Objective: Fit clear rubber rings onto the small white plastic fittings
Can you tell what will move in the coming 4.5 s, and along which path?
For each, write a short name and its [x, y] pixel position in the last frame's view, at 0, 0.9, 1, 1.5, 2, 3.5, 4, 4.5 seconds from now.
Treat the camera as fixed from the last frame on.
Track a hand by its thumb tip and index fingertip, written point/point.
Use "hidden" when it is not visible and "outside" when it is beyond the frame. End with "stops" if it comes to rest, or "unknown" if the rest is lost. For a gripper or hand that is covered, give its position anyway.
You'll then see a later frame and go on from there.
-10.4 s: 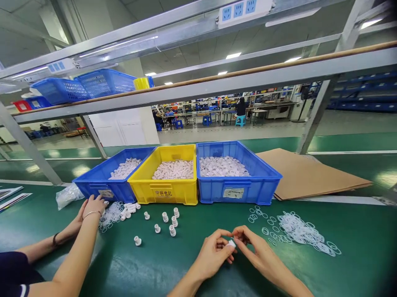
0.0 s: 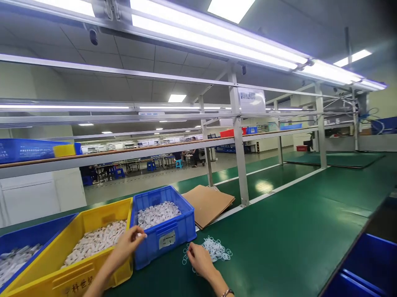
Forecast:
white plastic fitting: [143, 236] [154, 295] [152, 294] [153, 294] [154, 293] [147, 288] stops
left hand: [144, 234]/[142, 236] outside/[155, 289] outside/[154, 287] outside/[155, 283] outside/[156, 288] [148, 288]/[149, 286] [149, 286]/[150, 286] [150, 284]/[152, 285]
right hand: [190, 253]/[188, 254] [157, 296]/outside outside outside outside unknown

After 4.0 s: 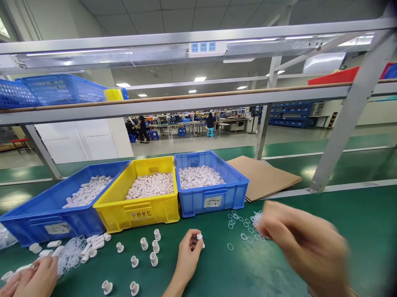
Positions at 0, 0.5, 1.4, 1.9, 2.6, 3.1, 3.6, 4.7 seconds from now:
white plastic fitting: [200, 238] [200, 237] [203, 240] [205, 243] [202, 247] [200, 251] [201, 253] [198, 250]
clear rubber ring: hidden hidden hidden hidden hidden [230, 226] [210, 245] [208, 244]
left hand: [202, 238]/[201, 237] [203, 237]/[202, 236] [205, 240]/[206, 237] [207, 241]/[205, 241] [204, 240]/[206, 246] [211, 246]/[211, 253] [211, 246]/[214, 257] [208, 243]/[207, 253]

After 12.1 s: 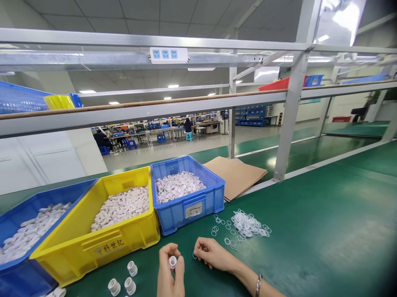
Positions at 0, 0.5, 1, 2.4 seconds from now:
white plastic fitting: [173, 262] [189, 263] [189, 263] [189, 256]
left hand: [180, 257]/[175, 252] [189, 261]/[191, 260] [190, 262]/[191, 258] [187, 260]/[189, 266]
right hand: [195, 252]/[197, 254] [194, 246]/[198, 251] [190, 254]/[194, 262] [191, 252]/[193, 256]

